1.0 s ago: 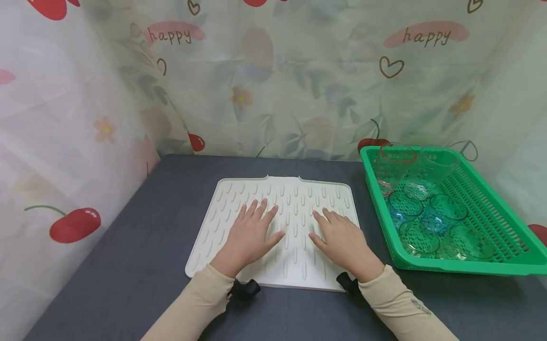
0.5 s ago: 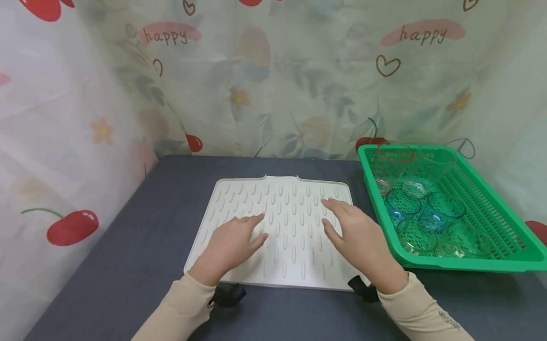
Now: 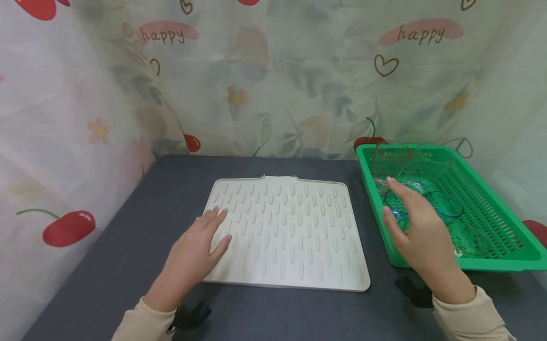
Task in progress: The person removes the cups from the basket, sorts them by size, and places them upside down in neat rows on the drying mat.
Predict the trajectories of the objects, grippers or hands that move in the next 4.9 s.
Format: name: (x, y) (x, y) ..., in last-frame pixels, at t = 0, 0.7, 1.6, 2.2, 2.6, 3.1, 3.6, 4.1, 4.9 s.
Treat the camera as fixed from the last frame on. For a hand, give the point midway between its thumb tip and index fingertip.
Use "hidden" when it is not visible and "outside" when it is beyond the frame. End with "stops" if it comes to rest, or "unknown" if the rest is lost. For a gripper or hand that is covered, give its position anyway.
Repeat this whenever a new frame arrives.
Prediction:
pale green glass cup: (414, 236) (414, 236) (414, 236) (414, 236) (415, 236) (416, 236) (415, 235) (416, 233) (428, 207)
left hand: (231, 222) (220, 247) (220, 257) (221, 257) unknown
right hand: (381, 194) (407, 202) (399, 220) (401, 227) (402, 230) (400, 230) (399, 230) (403, 226) (420, 199)

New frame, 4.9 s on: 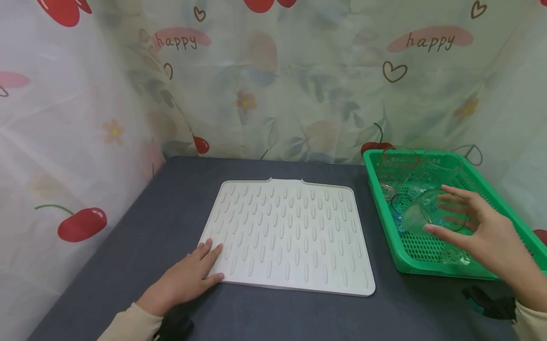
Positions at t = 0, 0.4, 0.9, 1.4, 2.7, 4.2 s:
pale green glass cup: (434, 213) (404, 208) (349, 225) (325, 244) (313, 246) (309, 238)
left hand: (224, 256) (227, 220) (270, 218) (303, 238) (304, 243) (295, 236)
right hand: (427, 204) (403, 203) (344, 219) (318, 239) (314, 242) (318, 242)

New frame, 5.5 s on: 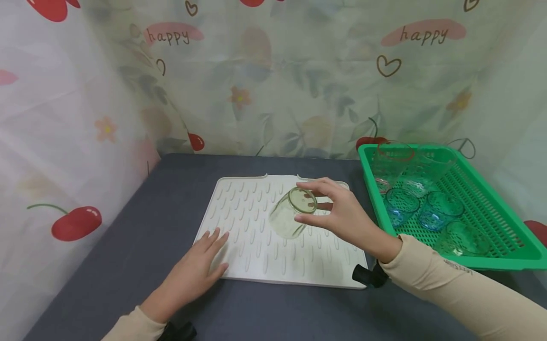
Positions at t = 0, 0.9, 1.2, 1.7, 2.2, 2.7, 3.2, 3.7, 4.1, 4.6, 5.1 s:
pale green glass cup: (292, 212) (262, 198) (257, 196) (249, 188) (243, 187) stops
left hand: (231, 245) (224, 253) (224, 255) unknown
right hand: (296, 201) (260, 191) (255, 186) (247, 178) (242, 178) (241, 179) (240, 177) (240, 178) (239, 177) (242, 172) (254, 163)

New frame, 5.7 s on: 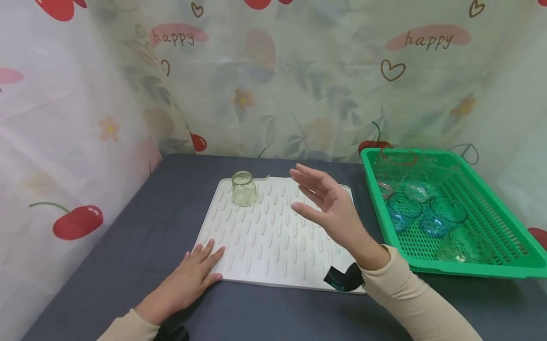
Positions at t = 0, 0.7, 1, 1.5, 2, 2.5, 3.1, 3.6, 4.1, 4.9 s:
pale green glass cup: (466, 246) (466, 246) (466, 246) (466, 246) (466, 246) (465, 245) (466, 245) (468, 242) (465, 222) (392, 205)
right hand: (295, 187) (413, 206) (454, 206) (482, 212) (458, 223) (452, 237) (452, 238) (458, 231) (454, 211) (387, 200)

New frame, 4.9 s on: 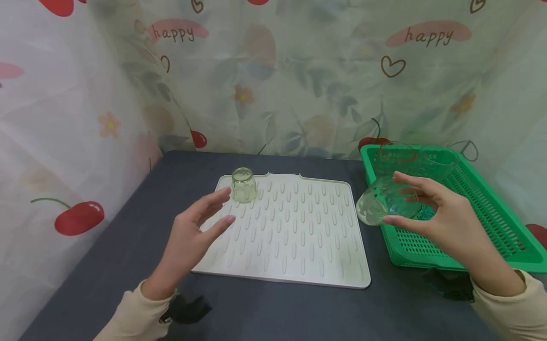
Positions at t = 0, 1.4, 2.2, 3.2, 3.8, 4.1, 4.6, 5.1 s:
pale green glass cup: (389, 201) (308, 242) (298, 235) (299, 236) (309, 229) (312, 227) (302, 197) (280, 189)
left hand: (235, 205) (299, 240) (290, 235) (286, 234) (276, 230) (259, 222) (224, 226) (225, 238)
right hand: (385, 197) (302, 241) (303, 236) (307, 242) (322, 221) (319, 215) (305, 187) (280, 179)

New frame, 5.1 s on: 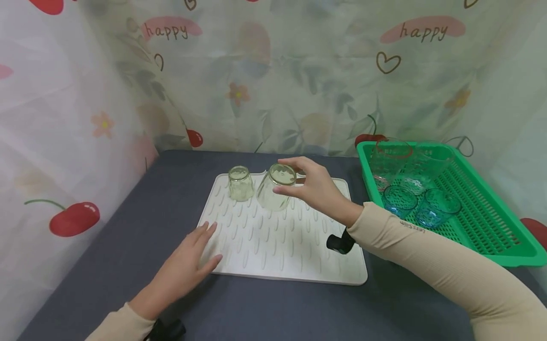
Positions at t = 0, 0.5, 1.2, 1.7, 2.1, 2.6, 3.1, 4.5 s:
left hand: (222, 237) (229, 247) unknown
right hand: (277, 177) (268, 177) (270, 170) (268, 174) stops

